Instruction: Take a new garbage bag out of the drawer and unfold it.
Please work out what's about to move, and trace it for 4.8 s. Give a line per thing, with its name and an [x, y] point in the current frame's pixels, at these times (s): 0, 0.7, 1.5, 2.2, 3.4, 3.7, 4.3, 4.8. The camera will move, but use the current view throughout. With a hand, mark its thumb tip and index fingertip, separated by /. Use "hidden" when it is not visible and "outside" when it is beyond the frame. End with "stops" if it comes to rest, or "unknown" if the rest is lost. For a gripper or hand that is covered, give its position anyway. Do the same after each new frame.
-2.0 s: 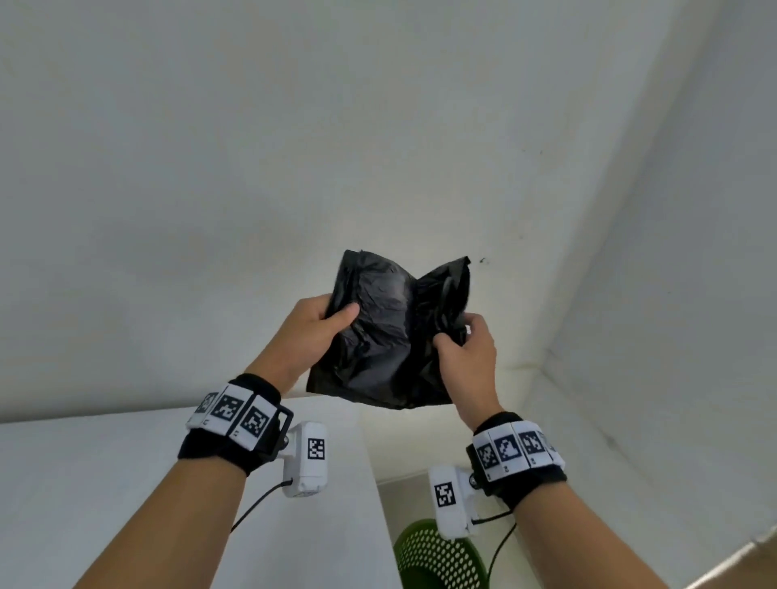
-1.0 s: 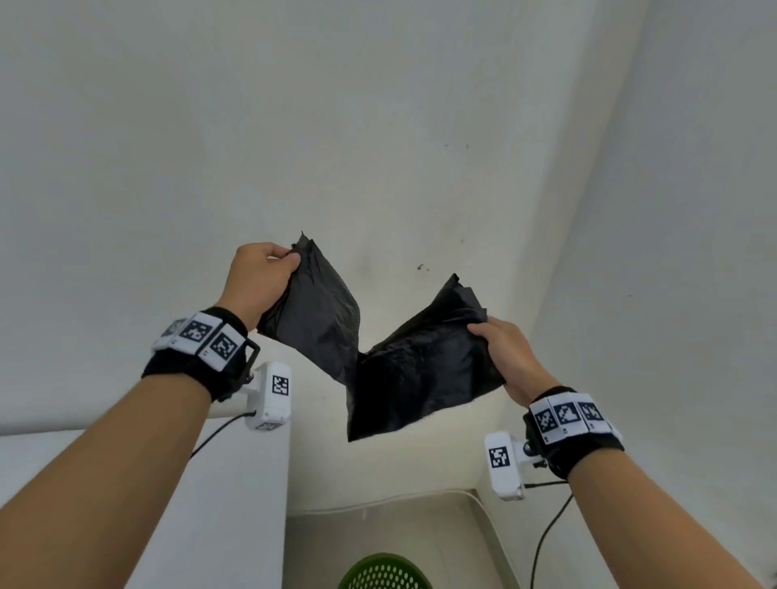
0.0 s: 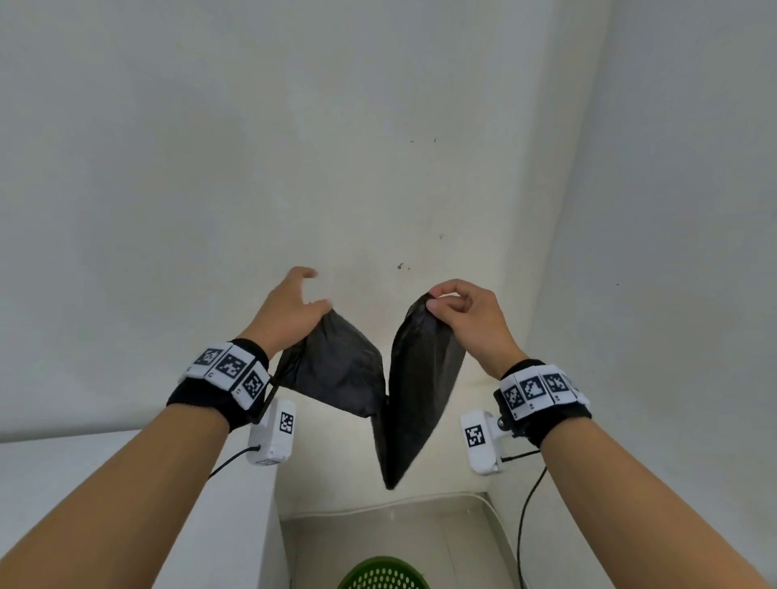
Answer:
black garbage bag: [388, 379] [413, 426] [393, 442] [380, 463] [360, 500] [356, 495] [394, 514] [439, 426]
left hand: [329, 301]/[317, 275] [361, 305]/[361, 304] [368, 318]/[371, 312] [381, 313]/[385, 321] [323, 336]/[333, 343] [366, 340]/[382, 348] [320, 346]/[330, 353] [300, 480]/[317, 449]
right hand: [430, 302]/[430, 299] [443, 356]/[448, 356] [461, 307]/[464, 319] [403, 335]/[429, 343] [456, 461]/[463, 470] [372, 454]/[394, 429] [450, 435]/[446, 433] [463, 524]/[450, 498]

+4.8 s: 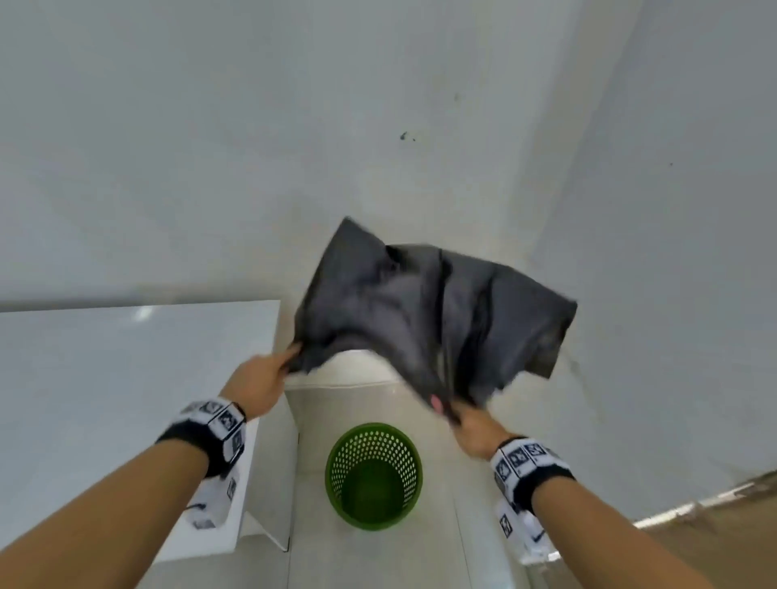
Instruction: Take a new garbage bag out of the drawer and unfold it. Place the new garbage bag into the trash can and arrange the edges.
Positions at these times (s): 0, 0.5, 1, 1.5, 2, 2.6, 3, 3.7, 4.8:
black garbage bag: [431, 316] [390, 405] [374, 357] [359, 384] [370, 448] [353, 461] [365, 484] [376, 480] [381, 478]
left hand: [282, 359]/[301, 331] [303, 324]/[313, 332] [356, 292]/[361, 288] [314, 293]/[321, 291] [335, 383]/[340, 388] [339, 434]/[338, 424] [370, 457]/[371, 452] [349, 445]/[348, 440] [339, 461]/[360, 440]
right hand: [446, 406]/[436, 383] [474, 350]/[466, 346] [411, 283]/[411, 250] [402, 421]/[408, 423] [391, 438]/[405, 423] [366, 490]/[372, 493] [371, 466]/[375, 464] [415, 453]/[425, 432] [386, 466]/[383, 442]

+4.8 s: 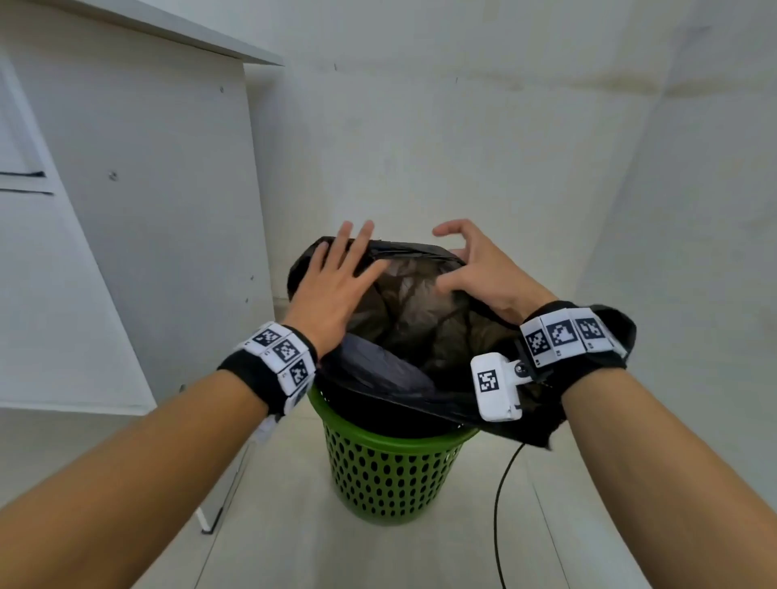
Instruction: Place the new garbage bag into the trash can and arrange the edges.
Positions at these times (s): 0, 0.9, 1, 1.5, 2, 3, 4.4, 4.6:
black garbage bag: [419, 340] [433, 351] [437, 349] [412, 368] [422, 375] [404, 358] [403, 407] [403, 381]
left hand: [338, 309]/[385, 255] [376, 278]/[387, 288] [383, 286]/[400, 291] [385, 333]/[367, 336] [336, 311]/[351, 310] [388, 279]/[392, 297] [409, 286]/[413, 284] [371, 263]/[379, 271]
right hand: [437, 289]/[433, 242] [472, 306]/[466, 262] [443, 325]/[455, 262] [450, 320]/[452, 330] [487, 328]/[476, 340] [487, 314]/[474, 313] [455, 330]/[451, 305] [472, 308]/[483, 306]

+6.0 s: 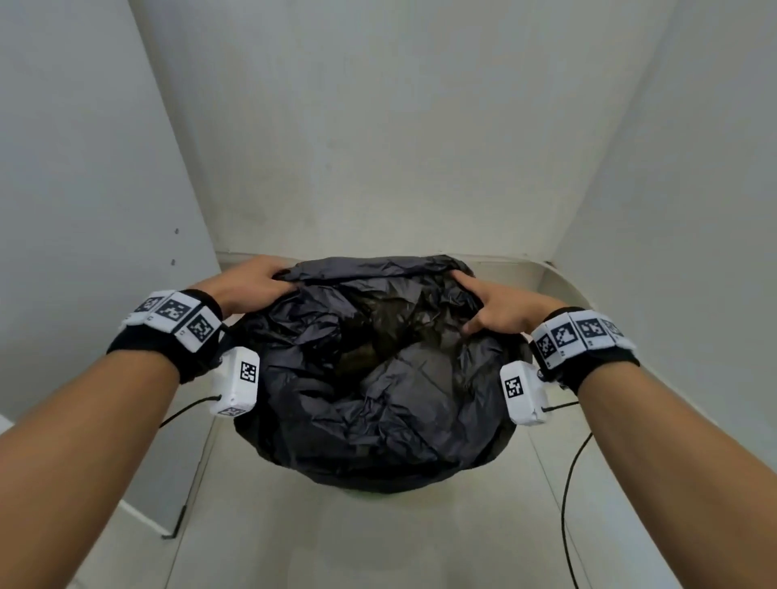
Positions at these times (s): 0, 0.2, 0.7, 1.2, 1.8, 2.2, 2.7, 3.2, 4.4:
black garbage bag: [379, 370] [374, 371] [374, 414] [371, 426] [370, 393] [365, 357] [372, 353] [371, 359] [368, 341]
left hand: [302, 286]/[315, 281] [297, 277]/[309, 278] [294, 307]/[282, 323] [226, 370]/[220, 377] [264, 347]/[266, 339] [276, 309]/[253, 328] [257, 375]/[274, 364] [266, 405]/[287, 396] [255, 427]/[283, 386]
right hand: [462, 332]/[454, 272] [460, 340]/[456, 263] [475, 385]/[464, 286] [469, 376]/[454, 342] [454, 351]/[447, 342] [496, 324]/[455, 334] [468, 399]/[454, 384] [454, 398]/[446, 394] [458, 389]/[444, 411]

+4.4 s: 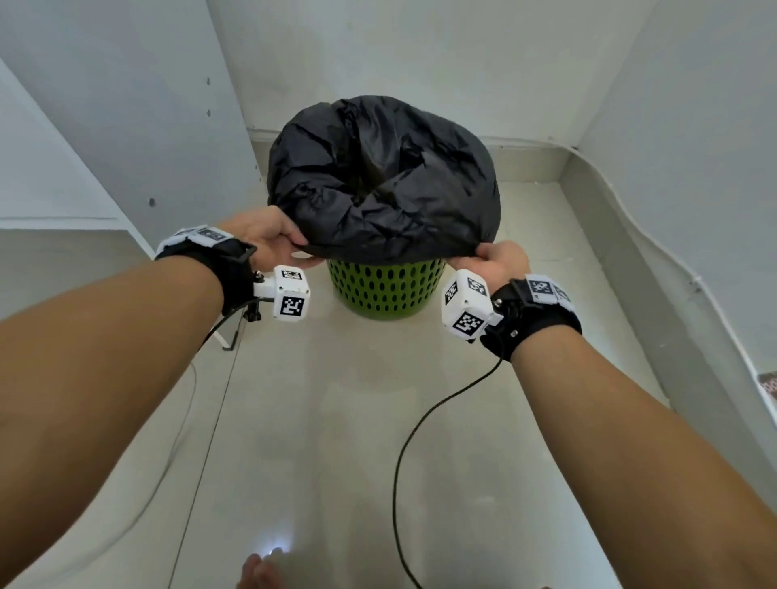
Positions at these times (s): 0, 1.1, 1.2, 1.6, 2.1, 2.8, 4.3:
black garbage bag: [384, 182] [383, 172] [384, 173] [387, 169] [384, 176] [416, 199] [457, 255]
green perforated trash can: [385, 285] [385, 285] [385, 285] [385, 285] [385, 285] [396, 272] [447, 243]
left hand: [290, 251]/[311, 227] [292, 218]/[304, 203] [296, 217]/[306, 207] [275, 202]/[290, 196] [306, 168]/[296, 177] [332, 166]/[317, 142] [358, 180]/[368, 147]
right hand: [461, 225]/[448, 250] [487, 229]/[472, 225] [490, 205]/[472, 213] [479, 231]/[477, 231] [461, 173]/[472, 191] [482, 255]/[517, 267] [392, 244]/[395, 231]

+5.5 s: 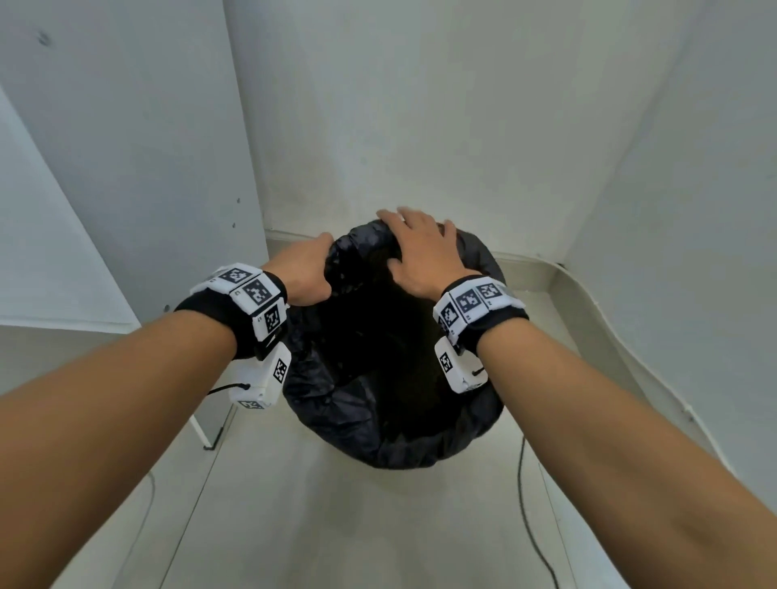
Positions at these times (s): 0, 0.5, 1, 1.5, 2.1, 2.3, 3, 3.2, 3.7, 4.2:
black garbage bag: [395, 346] [407, 360] [401, 362] [400, 348] [403, 351] [399, 354] [389, 357] [389, 357] [380, 360] [364, 352]
green perforated trash can: [395, 370] [407, 380] [401, 380] [400, 369] [403, 372] [399, 375] [388, 377] [388, 378] [379, 380] [363, 373]
left hand: [319, 285]/[326, 261] [348, 287]/[353, 285] [332, 273]/[329, 283] [301, 283]/[322, 272] [321, 282]/[340, 286] [324, 278]/[337, 272] [338, 266]/[352, 246] [335, 270]/[356, 242] [369, 254]/[349, 242] [362, 256]/[367, 234]
right hand: [396, 260]/[384, 216] [417, 256]/[405, 235] [414, 255]/[400, 234] [424, 247]/[410, 228] [424, 248]/[410, 229] [422, 249]/[407, 230] [419, 230]/[434, 247] [421, 228]/[423, 245] [431, 220]/[435, 254] [443, 242]/[436, 260]

